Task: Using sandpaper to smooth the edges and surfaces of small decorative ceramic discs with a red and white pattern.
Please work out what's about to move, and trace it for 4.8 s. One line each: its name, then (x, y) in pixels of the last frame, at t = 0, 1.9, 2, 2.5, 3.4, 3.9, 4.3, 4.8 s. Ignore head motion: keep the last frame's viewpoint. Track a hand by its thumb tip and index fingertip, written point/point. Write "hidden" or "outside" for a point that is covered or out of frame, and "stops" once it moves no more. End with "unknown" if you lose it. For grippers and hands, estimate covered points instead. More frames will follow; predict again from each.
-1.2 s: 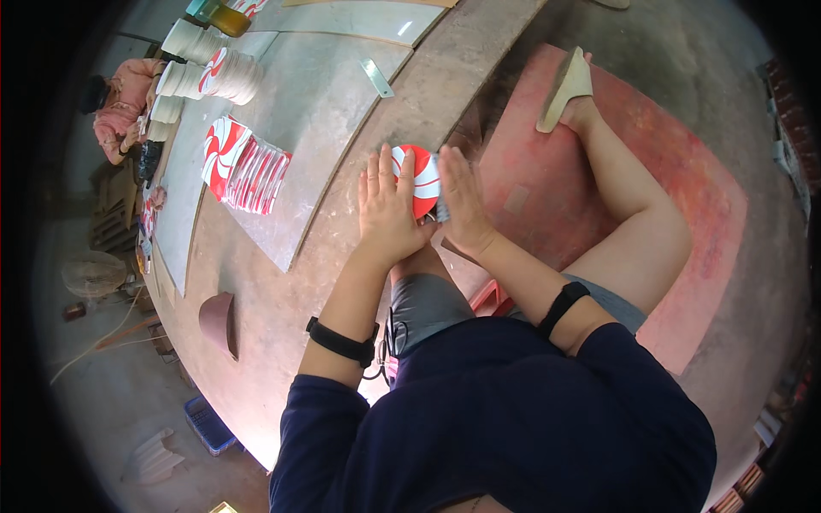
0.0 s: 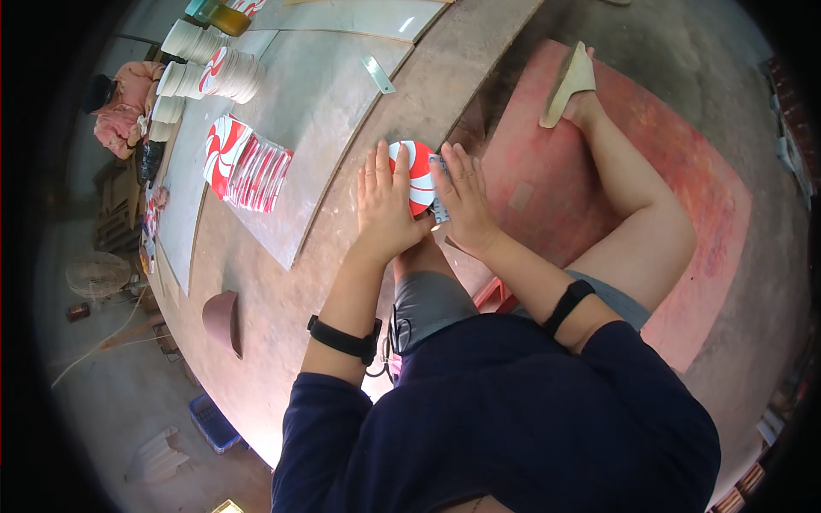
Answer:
maroon sandpaper sheet: (440, 190) (444, 185) (458, 171) (447, 187) (491, 180) (517, 255) (513, 231) (517, 234)
right hand: (443, 197)/(438, 159) (442, 197)/(446, 154) (451, 189)/(463, 145) (446, 196)/(449, 151) (494, 190)/(474, 138) (539, 251)/(496, 218) (581, 274)/(517, 223) (514, 246)/(495, 215)

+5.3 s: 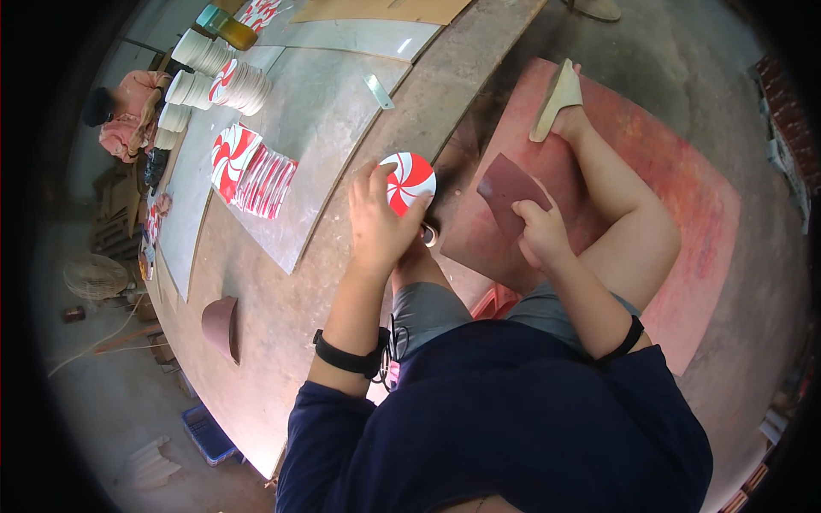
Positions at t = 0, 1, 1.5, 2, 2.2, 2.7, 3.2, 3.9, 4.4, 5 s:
maroon sandpaper sheet: (512, 195) (464, 177) (471, 176) (472, 193) (461, 179) (487, 181) (444, 182) (459, 163) (484, 214) (751, 274)
left hand: (424, 195)/(390, 164) (434, 230)/(406, 164) (422, 227)/(405, 165) (419, 226)/(406, 161) unknown
right hand: (515, 204)/(505, 174) (456, 211)/(451, 172) (446, 208)/(451, 167) (453, 208)/(451, 172) (450, 212)/(447, 174) (481, 204)/(470, 165) (454, 214)/(434, 182) (463, 199)/(445, 157) (489, 234)/(469, 194) (741, 289)/(773, 228)

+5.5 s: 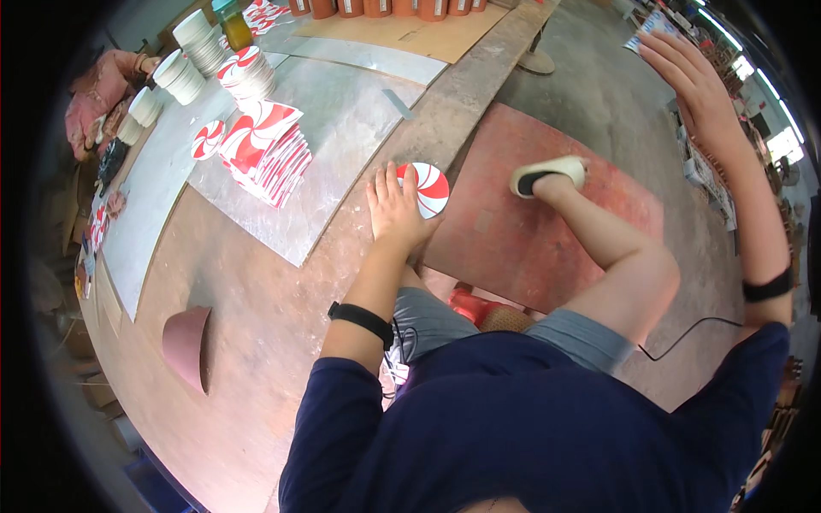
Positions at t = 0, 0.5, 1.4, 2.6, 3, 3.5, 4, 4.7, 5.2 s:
maroon sandpaper sheet: (654, 36) (483, 116) (453, 192) (464, 190) (455, 188) (459, 198) (450, 182) (507, 150) (475, 165)
right hand: (680, 77)/(641, 40) (486, 154)/(472, 121) (446, 221)/(451, 184) (456, 218)/(459, 179) (444, 222)/(449, 184) (446, 222)/(448, 185) (448, 214)/(451, 178) (501, 170)/(508, 122) (473, 188)/(467, 140)

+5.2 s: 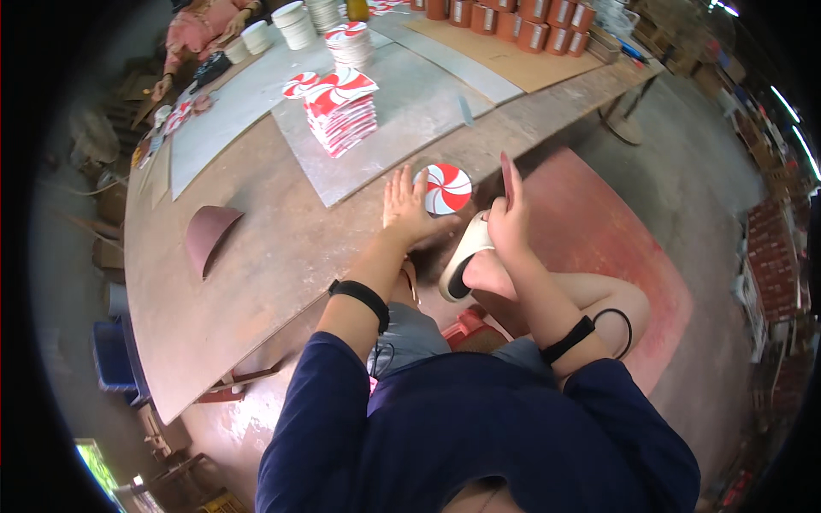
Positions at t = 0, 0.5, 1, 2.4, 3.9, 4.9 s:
maroon sandpaper sheet: (508, 180) (485, 192) (496, 205) (485, 211) (498, 212) (492, 200)
left hand: (455, 222)/(423, 167) (448, 222)/(421, 178) (455, 229)/(445, 176) unknown
right hand: (501, 200)/(507, 155) (472, 217)/(477, 180) (479, 224)/(491, 189) (467, 225)/(483, 192) (480, 225)/(496, 195) (465, 217)/(488, 189)

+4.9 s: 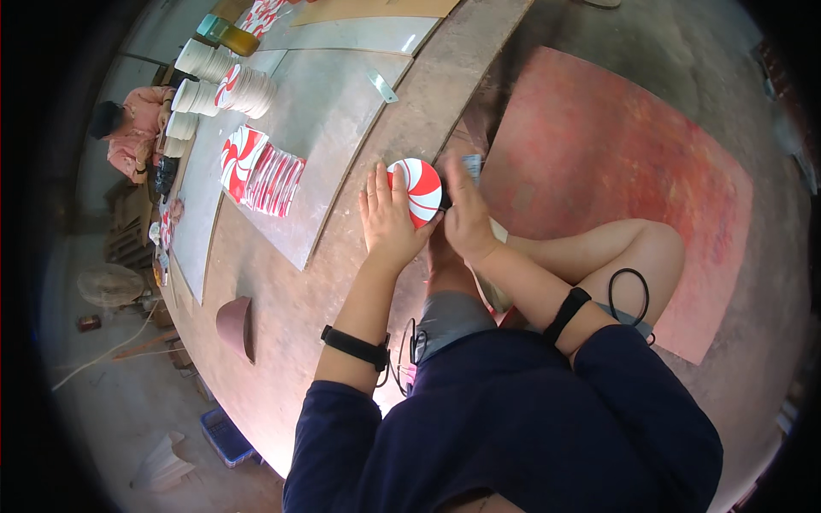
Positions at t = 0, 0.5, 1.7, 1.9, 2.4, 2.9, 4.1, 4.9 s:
maroon sandpaper sheet: (470, 168) (482, 184) (483, 174) (469, 195) (481, 171) (472, 174) (467, 173) (476, 184)
left hand: (437, 217)/(395, 168) (445, 221)/(395, 170) (447, 226)/(395, 170) (445, 230)/(397, 169) (454, 213)/(393, 169) (449, 232)/(392, 173) (452, 252)/(397, 171) (450, 237)/(405, 172)
right hand: (449, 200)/(458, 159) (464, 203)/(462, 166) (456, 203)/(459, 163) (455, 213)/(453, 178) (472, 194)/(467, 159) (453, 206)/(451, 166) (453, 208)/(455, 166) (458, 212)/(455, 172)

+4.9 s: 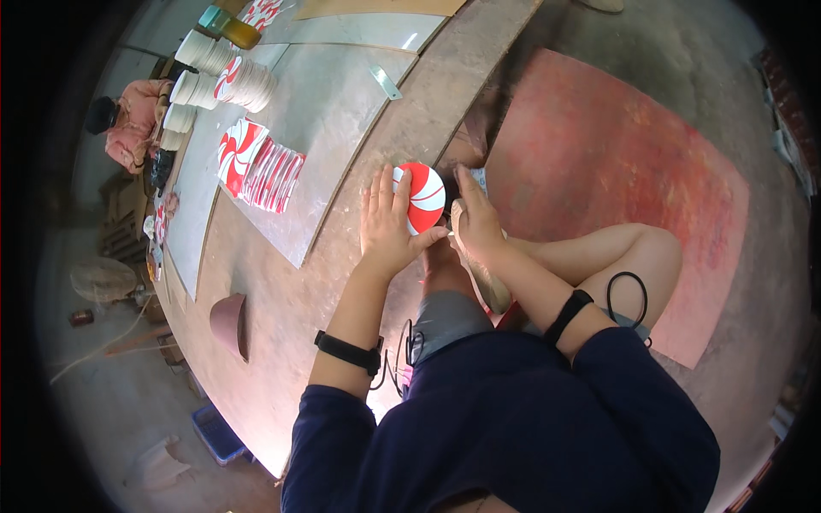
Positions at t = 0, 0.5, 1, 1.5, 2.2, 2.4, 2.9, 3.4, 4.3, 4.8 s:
maroon sandpaper sheet: (475, 180) (477, 174) (469, 176) (456, 174) (473, 186) (475, 176) (450, 177) (471, 174) (449, 181) (465, 175)
right hand: (456, 208)/(454, 167) (467, 196)/(464, 160) (446, 211)/(448, 172) (445, 208)/(447, 168) (450, 210)/(448, 175) (464, 200)/(457, 167) (438, 215)/(440, 174) (449, 208)/(450, 167) (439, 220)/(434, 179) (449, 212)/(450, 171)

